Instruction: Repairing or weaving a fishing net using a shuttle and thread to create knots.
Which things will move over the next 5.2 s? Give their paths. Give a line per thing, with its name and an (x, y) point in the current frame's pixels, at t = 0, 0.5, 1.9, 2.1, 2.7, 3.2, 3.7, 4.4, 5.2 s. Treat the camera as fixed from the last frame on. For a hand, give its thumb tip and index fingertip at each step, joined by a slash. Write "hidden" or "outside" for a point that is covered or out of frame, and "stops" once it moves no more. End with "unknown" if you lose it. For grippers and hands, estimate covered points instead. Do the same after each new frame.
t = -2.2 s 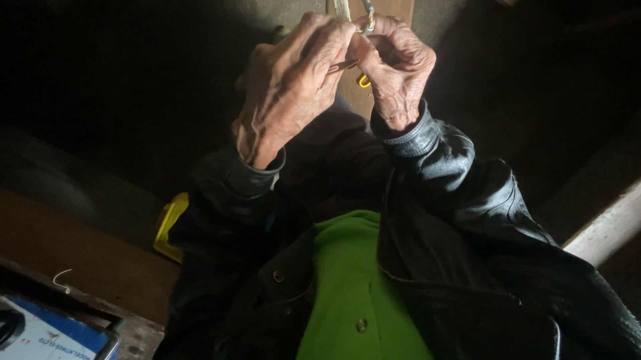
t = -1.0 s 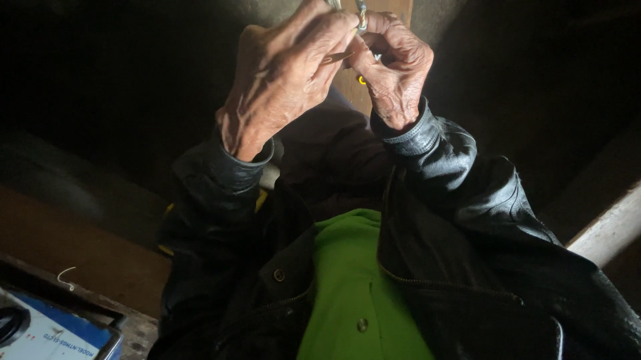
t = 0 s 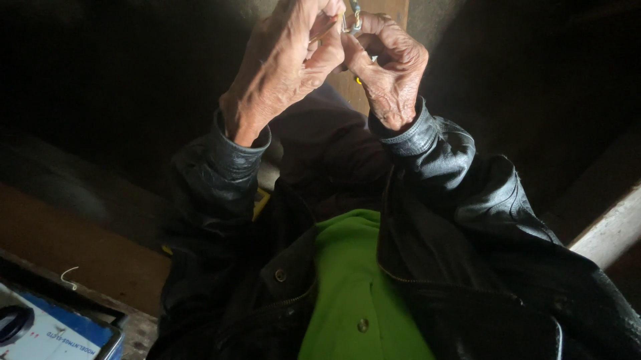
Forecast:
orange netting shuttle wound with white thread: (320, 35) (318, 31) (290, 44) (288, 56) (288, 72) (286, 71) (270, 52) (301, 32) (421, 124)
white fishing net with edge rope: (352, 14) (348, 16) (342, 14) (347, 17) (339, 12) (338, 17) (343, 20) (349, 20) (356, 21)
left hand: (326, 23)/(332, 12) (327, 22)/(328, 26) (336, 32)/(336, 39) (329, 26)/(325, 51) (327, 31)/(332, 33) (334, 32)/(334, 44) (322, 28)/(334, 12) (362, 42)/(339, 52) (396, 111)/(416, 116)
right hand: (342, 38)/(346, 29) (341, 39)/(346, 30) (341, 40)/(346, 27) (344, 39)/(346, 27) (351, 43)/(354, 35) (347, 49)/(349, 39) (354, 52)/(358, 38) (353, 51)/(353, 41) (356, 45)/(362, 32)

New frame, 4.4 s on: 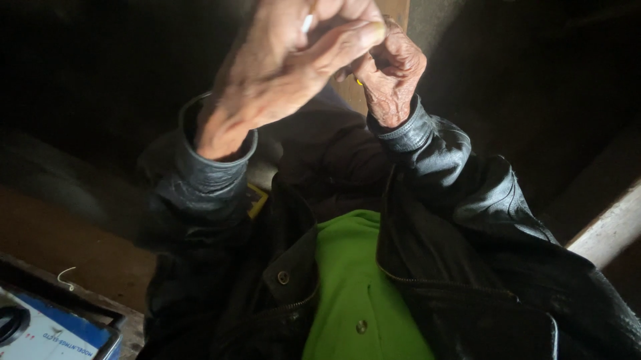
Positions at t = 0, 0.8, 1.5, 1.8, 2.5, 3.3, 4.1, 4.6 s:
orange netting shuttle wound with white thread: (306, 24) (424, 119) (410, 130) (375, 129) (290, 127) (334, 133) hidden hidden
white fishing net with edge rope: (352, 15) (359, 16) (362, 20) (356, 13) (341, 5) (337, 13) (355, 21) (361, 8)
left hand: (367, 35)/(345, 44) (398, 107)/(419, 111) (399, 116)/(410, 120) (392, 110)/(400, 99) (283, 88)/(313, 90) (364, 121)/(370, 94) (378, 129)/(381, 110) (384, 129)/(391, 106)
right hand: (355, 46)/(355, 37) (358, 40)/(365, 27) (364, 37)/(359, 43) (362, 68)/(376, 31) (353, 31)/(354, 20) (342, 43)/(355, 26) (357, 51)/(376, 41) (359, 38)/(383, 24)

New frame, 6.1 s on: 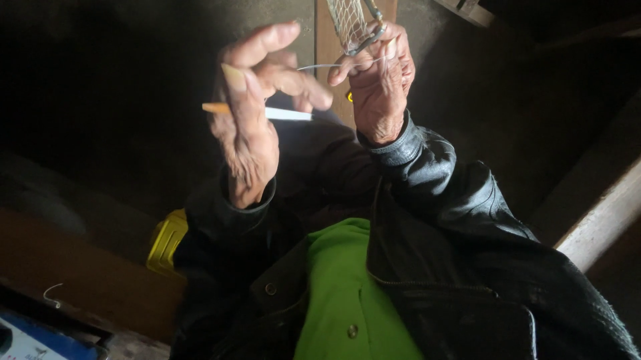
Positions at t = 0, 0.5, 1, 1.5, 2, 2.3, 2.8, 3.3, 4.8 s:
orange netting shuttle wound with white thread: (262, 112) (283, 106) (269, 40) (341, 24) (295, 38) (290, 29) (282, 26) (348, 30) (334, 35)
left hand: (240, 82)/(286, 36) (266, 74)/(323, 58) (297, 39)/(317, 47) (325, 40)/(343, 18) (333, 32)/(349, 25) (332, 26)/(350, 25) (332, 31)/(342, 30) (337, 25)/(347, 37) (329, 40)/(333, 21)
right hand: (388, 49)/(373, 37) (395, 37)/(366, 33) (389, 38)/(370, 39) (388, 37)/(371, 36) (389, 38)/(370, 34) (386, 37)/(367, 33) (384, 36)/(366, 30) (376, 41)/(358, 39) (368, 48)/(355, 39)

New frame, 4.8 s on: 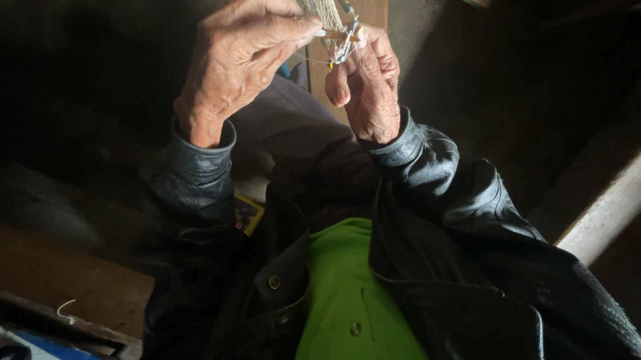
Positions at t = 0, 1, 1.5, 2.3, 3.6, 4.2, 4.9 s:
orange netting shuttle wound with white thread: (320, 34) (344, 29) (349, 27) (350, 17) (337, 9) (337, 10) (332, 15)
white fishing net with edge rope: (333, 22) (334, 14) (335, 16) (334, 14) (324, 9) (327, 14) (322, 15)
left hand: (317, 40)/(318, 20) (310, 38)/(338, 23) (304, 34)/(340, 24) (300, 33)/(331, 18) (298, 26)/(321, 8) (297, 31)/(312, 10) (298, 29)/(314, 15)
right hand: (360, 45)/(346, 36) (365, 43)/(351, 26) (372, 39)/(354, 30) (372, 31)/(359, 19) (354, 40)/(353, 43) (380, 36)/(369, 33) (348, 62)/(359, 48)

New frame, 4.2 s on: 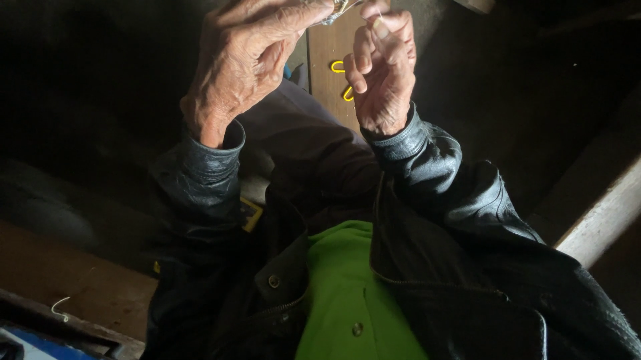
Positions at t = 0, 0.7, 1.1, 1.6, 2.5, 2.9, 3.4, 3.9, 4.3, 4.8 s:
orange netting shuttle wound with white thread: (346, 6) (340, 11) (338, 7) (322, 12) (349, 29) (350, 38) (367, 57) (365, 54) (335, 25) (342, 33)
left hand: (303, 26)/(319, 5) (304, 24)/(322, 10) (302, 23)/(323, 3) (306, 18)/(322, 3) (315, 28)/(325, 31) (322, 36)/(332, 39) (356, 35)/(356, 41) (345, 42)/(350, 42) (366, 74)/(358, 53) (357, 67)/(367, 68)
right hand: (388, 33)/(377, 31) (354, 60)/(366, 45) (382, 14)/(375, 27) (385, 21)/(382, 14) (338, 41)/(342, 37) (342, 52)/(343, 40) (345, 57)/(345, 48) (344, 62)/(348, 47) (365, 59)/(369, 44) (358, 59)/(362, 43)

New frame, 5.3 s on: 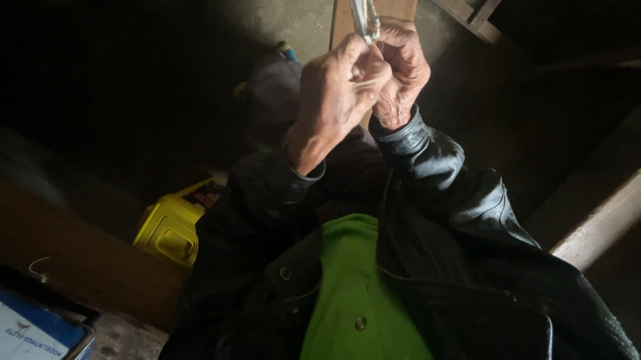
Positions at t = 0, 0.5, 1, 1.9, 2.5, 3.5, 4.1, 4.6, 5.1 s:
orange netting shuttle wound with white thread: (362, 28) (364, 30) (369, 69) (371, 72) (382, 100) (537, 115) (596, 51) (537, 102) (287, 8)
white fishing net with edge rope: (368, 14) (368, 16) (368, 24) (371, 16) (374, 13) (368, 20) (369, 20) (352, 17) outside
left hand: (382, 62)/(372, 62) (376, 64)/(362, 53) (381, 110)/(370, 102) (377, 101)/(381, 108) (385, 133)/(389, 129) (493, 113)/(495, 105) (540, 55)/(545, 48) (434, 108)/(461, 89) (279, 18)/(299, 8)
right hand: (359, 50)/(373, 34) (369, 38)/(373, 32) (373, 36)/(375, 35) (377, 38)/(379, 35) (375, 30)/(390, 18) (373, 36)/(377, 27) (363, 37)/(356, 45) (356, 50)/(352, 44) (340, 53)/(341, 44)

